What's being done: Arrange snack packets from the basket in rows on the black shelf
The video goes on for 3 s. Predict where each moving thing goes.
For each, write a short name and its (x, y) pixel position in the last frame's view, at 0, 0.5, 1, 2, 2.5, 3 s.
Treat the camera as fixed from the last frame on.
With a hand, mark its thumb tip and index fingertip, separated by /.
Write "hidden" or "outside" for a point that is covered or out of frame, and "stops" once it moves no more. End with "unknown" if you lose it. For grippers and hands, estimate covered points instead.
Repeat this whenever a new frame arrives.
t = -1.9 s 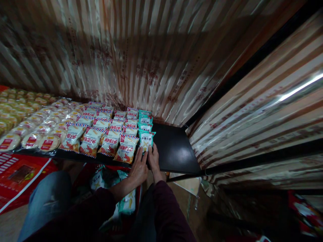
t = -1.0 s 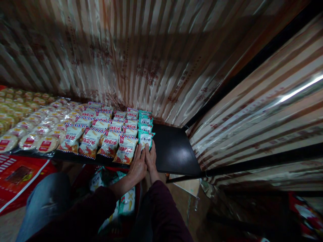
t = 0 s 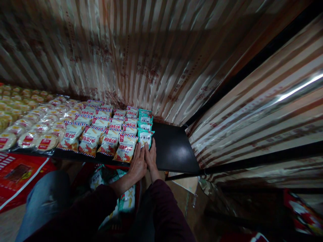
left hand: (143, 163)/(145, 146) (142, 164)/(145, 147) (142, 165)/(145, 149) (124, 195)/(130, 181) (97, 202)/(103, 186) (100, 201)/(105, 184)
right hand: (147, 143)/(152, 139) (147, 144)/(149, 139) (148, 146)/(152, 140) (129, 182)/(127, 173) (107, 197)/(106, 185) (110, 192)/(109, 182)

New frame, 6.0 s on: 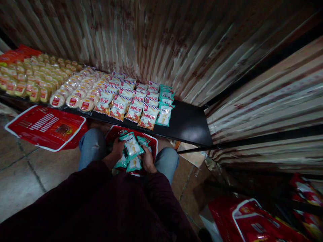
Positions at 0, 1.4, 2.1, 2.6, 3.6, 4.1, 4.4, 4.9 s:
teal and white snack packet: (132, 146) (139, 142) (141, 140) (138, 141) (133, 144) (138, 146) (140, 147) (145, 146)
left hand: (127, 140)/(124, 137) (136, 144)/(134, 139) (137, 141)/(134, 135) (132, 144)/(134, 138) (137, 146)/(135, 143) (139, 147)/(138, 143) (141, 147)/(140, 142) (145, 147)/(145, 143)
right hand: (144, 148)/(141, 146) (143, 143)/(143, 140) (143, 144)/(146, 135) (140, 147)/(144, 137) (141, 148)/(138, 143) (146, 146)/(147, 140) (149, 146)/(149, 140) (154, 146)/(154, 140)

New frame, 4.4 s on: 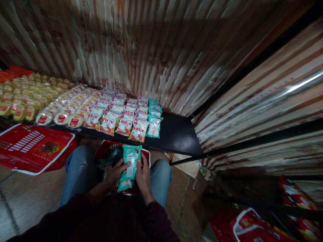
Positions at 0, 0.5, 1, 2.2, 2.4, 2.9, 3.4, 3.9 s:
teal and white snack packet: (131, 161) (135, 161) (135, 158) (144, 157) (147, 156) (165, 149) (176, 132) (175, 124)
left hand: (131, 161)/(131, 156) (135, 162)/(136, 157) (137, 162)/(135, 157) (137, 164)/(140, 155) (140, 165)/(143, 154) (160, 159)/(163, 147) (173, 141)/(174, 132) (175, 133)/(173, 124)
right hand: (140, 160)/(140, 153) (145, 160)/(145, 153) (144, 161)/(142, 157) (143, 165)/(145, 155) (149, 164)/(152, 154) (167, 155)/(167, 149) (178, 138)/(179, 134) (178, 129)/(178, 126)

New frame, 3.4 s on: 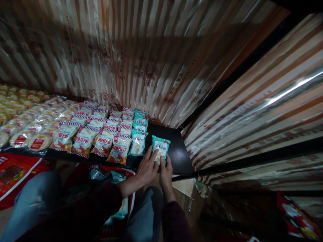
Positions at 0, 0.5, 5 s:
teal and white snack packet: (160, 149) (160, 138) (147, 128)
left hand: (156, 162)/(158, 150) (159, 150)/(158, 139) (128, 197)/(133, 184)
right hand: (163, 157)/(164, 151) (163, 146)/(164, 141) (129, 181)/(129, 175)

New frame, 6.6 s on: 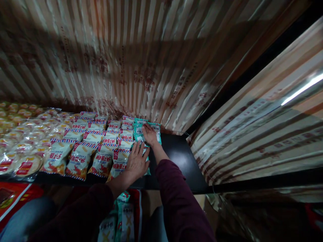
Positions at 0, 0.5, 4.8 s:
left hand: (150, 162)/(150, 149) (150, 162)/(151, 150) (93, 222)/(93, 214)
right hand: (143, 128)/(141, 127) (150, 131)/(148, 127) unknown

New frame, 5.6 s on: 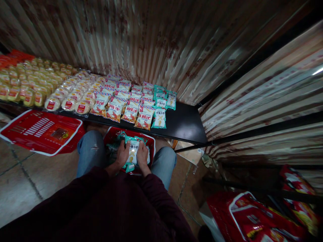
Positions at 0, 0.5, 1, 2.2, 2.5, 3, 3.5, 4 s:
teal and white snack packet: (132, 151) (132, 143) (139, 140) (144, 143) (142, 143) (141, 142) (137, 143) (137, 145)
left hand: (129, 142)/(128, 144) (128, 133)/(128, 137) (138, 137)/(137, 137) (140, 139)/(139, 138) (137, 140)/(138, 136) (137, 144)/(138, 138) (136, 142)/(136, 139) (140, 146)/(140, 140)
right hand: (142, 142)/(136, 146) (139, 146)/(138, 142) (144, 144)/(142, 140) (149, 145)/(147, 142) (147, 146)/(146, 142) (143, 148)/(146, 139) (139, 150)/(141, 140) (146, 148)/(145, 141)

